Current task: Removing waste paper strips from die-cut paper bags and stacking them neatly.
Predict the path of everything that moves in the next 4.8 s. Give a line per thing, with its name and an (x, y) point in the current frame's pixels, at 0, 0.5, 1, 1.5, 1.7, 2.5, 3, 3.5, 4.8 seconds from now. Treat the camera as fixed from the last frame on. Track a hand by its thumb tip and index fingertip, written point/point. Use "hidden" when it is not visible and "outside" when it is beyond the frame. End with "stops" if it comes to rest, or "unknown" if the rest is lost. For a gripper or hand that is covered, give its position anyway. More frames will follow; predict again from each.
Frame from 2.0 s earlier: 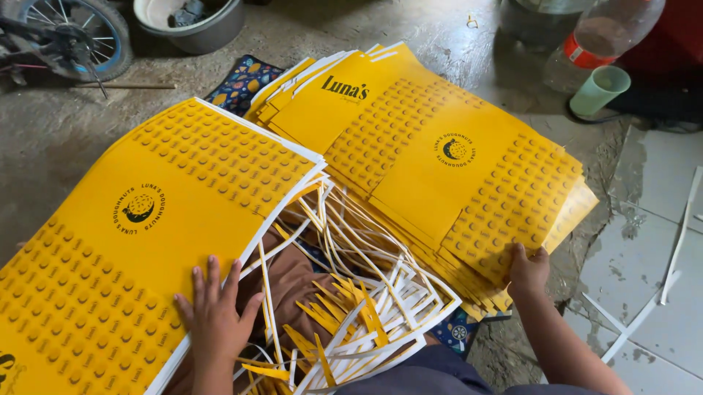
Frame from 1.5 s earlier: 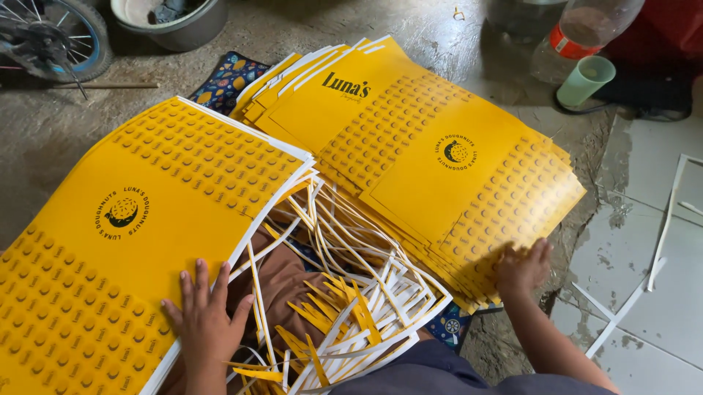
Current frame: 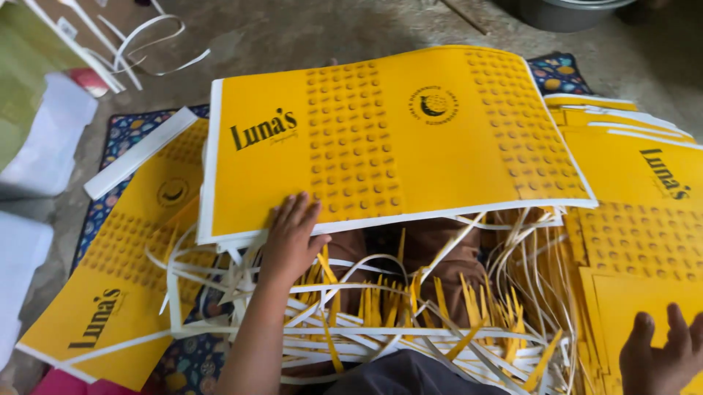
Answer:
yellow die-cut paper bag sheet: (384, 143) (380, 141) (374, 137) (386, 135) (383, 163) (384, 170) (381, 169) stops
long white waste paper strip: hidden hidden hidden hidden hidden (222, 278) (227, 273) (227, 271) (202, 284)
left hand: (328, 236)/(319, 202) (311, 234)/(313, 206) (299, 215)/(314, 200) (313, 226)/(318, 209) (348, 303)/(347, 261) (190, 205)/(174, 196) (184, 193)/(182, 193) (184, 201)/(181, 201) (131, 246)/(144, 235)
right hand: (645, 315)/(675, 305) (507, 242)/(509, 228) (473, 207)/(458, 193) (522, 157)/(507, 161) (515, 196)/(505, 185) (329, 212)/(316, 185) (324, 213)/(312, 185) (322, 212)/(313, 185) (328, 212)/(311, 188)

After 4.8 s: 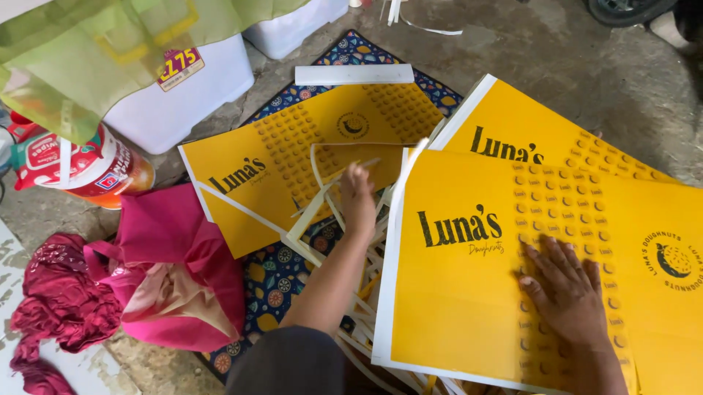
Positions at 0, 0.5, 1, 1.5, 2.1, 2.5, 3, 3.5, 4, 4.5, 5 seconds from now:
yellow die-cut paper bag sheet: (588, 274) (587, 283) (595, 287) (594, 291) (607, 301) (611, 301) (619, 287) (622, 289) (627, 295) stops
long white waste paper strip: (390, 252) (387, 252) (387, 262) (374, 274) (485, 378) (498, 372) (531, 370) (573, 385) (586, 388) stops
left hand: (359, 173)/(356, 163) (387, 234)/(384, 250) (373, 261)/(381, 260) (377, 286)/(378, 295) (402, 286)/(390, 254) (501, 240)/(499, 205) (504, 230)/(503, 195) (506, 232)/(505, 198) stops
right hand: (526, 282)/(529, 249) (523, 284)/(527, 251) (526, 282)/(532, 251) (527, 279)/(534, 247) (573, 291)/(567, 274) (441, 356)/(412, 349) (444, 334)/(430, 332) (537, 368)/(500, 359) (552, 382)/(524, 373) (542, 373)/(522, 368) (546, 367)/(528, 376)

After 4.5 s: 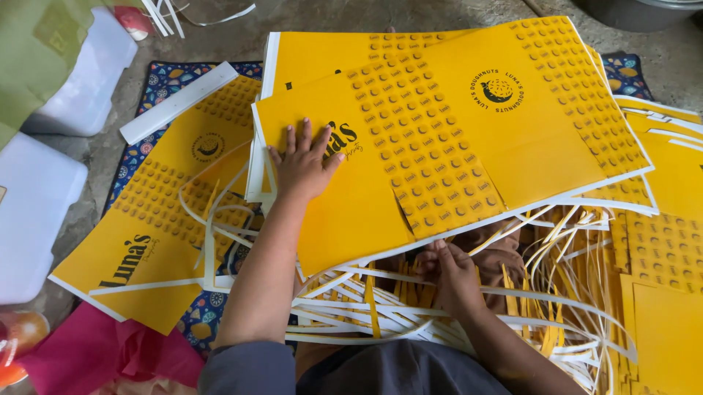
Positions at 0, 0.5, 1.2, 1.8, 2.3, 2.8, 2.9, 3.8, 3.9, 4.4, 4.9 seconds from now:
yellow die-cut paper bag sheet: (450, 140) (452, 141) (448, 153) (459, 185) (431, 181) (423, 187) (414, 186) (401, 172) stops
long white waste paper strip: (472, 228) (471, 228) (482, 246) (493, 297) (497, 303) (489, 350) (491, 340) (493, 367) (500, 368) (536, 330) (537, 329)
left hand: (341, 152)/(328, 127) (341, 152)/(327, 127) (333, 163)/(326, 132) (469, 142)/(442, 109) (442, 145)/(423, 111) (433, 151)/(420, 114) (429, 151)/(419, 114) (490, 163)/(464, 124) (491, 163)/(464, 124) (478, 163)/(459, 127) (487, 167)/(464, 127)
right hand: (435, 241)/(423, 247) (433, 235)/(426, 250) (504, 232)/(486, 240) (467, 289)/(458, 311) (570, 305)/(550, 312) (551, 344)/(524, 345) (575, 358)/(538, 374) (540, 364)/(519, 366) (553, 356)/(547, 376) (546, 296)/(543, 313) (548, 308)/(543, 326)

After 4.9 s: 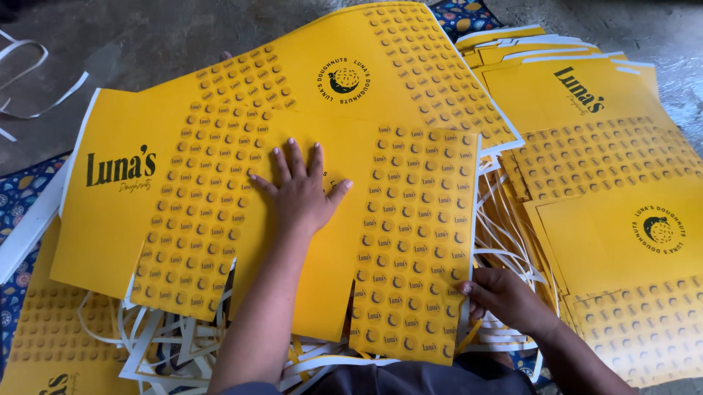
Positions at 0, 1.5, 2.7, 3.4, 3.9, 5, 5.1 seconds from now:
long white waste paper strip: (466, 307) (469, 298) (480, 272) (477, 210) (491, 273) hidden hidden
left hand: (349, 178)/(315, 144) (350, 180)/(317, 146) (345, 181)/(315, 147) (345, 181)/(315, 148) (343, 180)/(313, 149) (384, 264)/(354, 214) (385, 264)/(356, 214)
right hand: (463, 286)/(468, 303) (466, 298)/(470, 314) (480, 230)/(484, 251) (478, 153)/(467, 171) (525, 198)/(535, 182) (492, 241)/(463, 245) (491, 234)/(454, 232)

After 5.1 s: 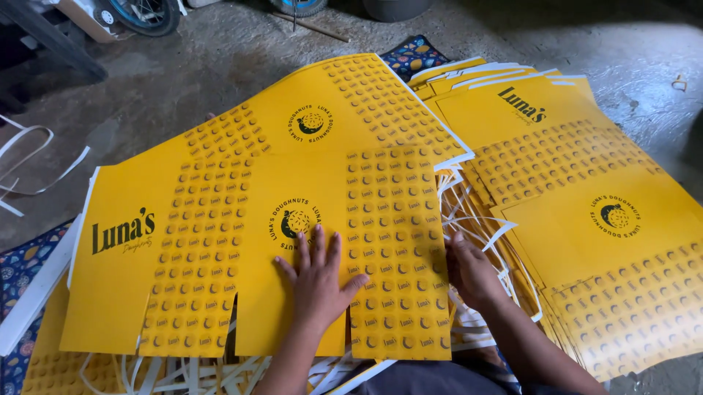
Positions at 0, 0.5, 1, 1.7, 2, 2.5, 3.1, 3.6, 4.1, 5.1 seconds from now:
yellow die-cut paper bag sheet: (258, 255) (262, 238) (475, 111) (572, 194) (576, 190) (550, 179) stops
yellow die-cut paper bag sheet: (280, 129) (280, 129) (280, 129) (280, 129) (280, 129) (280, 129) (280, 129) (280, 129) (261, 185) (247, 206)
left hand: (368, 274)/(336, 233) (367, 277)/(334, 229) (417, 299)/(392, 242) (402, 273)/(385, 231) (401, 274)/(384, 232) (399, 274)/(383, 235) (370, 274)/(353, 235) (254, 303)/(220, 280) (228, 308)/(217, 285) (224, 389)/(208, 351)
right hand: (458, 234)/(428, 238) (435, 260)/(431, 225) (653, 269)/(681, 247) (666, 339)/(685, 338) (660, 335)/(678, 338) (662, 324)/outside (579, 299)/(603, 282) (519, 235)/(531, 212) (321, 255)/(305, 233) (339, 206)/(333, 209)

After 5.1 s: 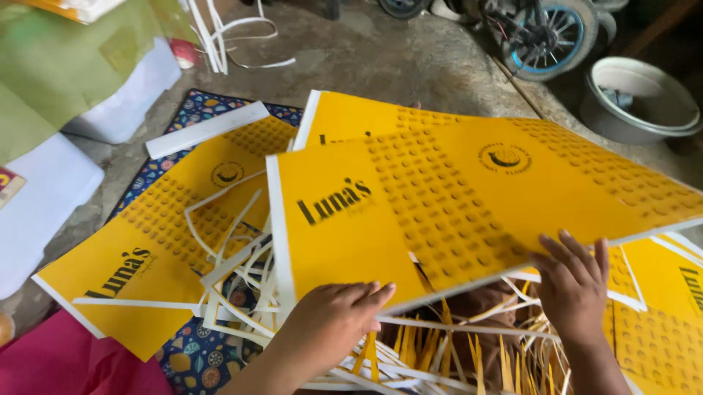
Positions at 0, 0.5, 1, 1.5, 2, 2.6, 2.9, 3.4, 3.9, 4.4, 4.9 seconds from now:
yellow die-cut paper bag sheet: (467, 203) (458, 207) (454, 197) (448, 194) (459, 201) (459, 203) (458, 205) (462, 204) (471, 203) (466, 207) (475, 210)
long white waste paper strip: hidden hidden (325, 260) (322, 261) (308, 264) (327, 273) (327, 278) (319, 271) (313, 293) (334, 301) (430, 322)
left hand: (377, 325)/(390, 289) (293, 204)/(263, 187) (289, 185)/(279, 174) (278, 190)/(278, 191) (295, 244)/(266, 226) (309, 268)/(316, 270) (314, 254)/(316, 274) (328, 277)/(325, 301) (320, 299)/(325, 313) (349, 322)/(308, 292) (389, 228)/(371, 197)
right hand: (541, 260)/(534, 258) (480, 239)/(472, 225) (396, 238)/(390, 204) (390, 239)/(381, 207) (390, 234)/(385, 204) (387, 233)/(383, 202) (386, 235)/(382, 204) (387, 228)/(388, 200) (393, 222)/(395, 195) (432, 303)/(417, 315) (411, 317)/(403, 339)

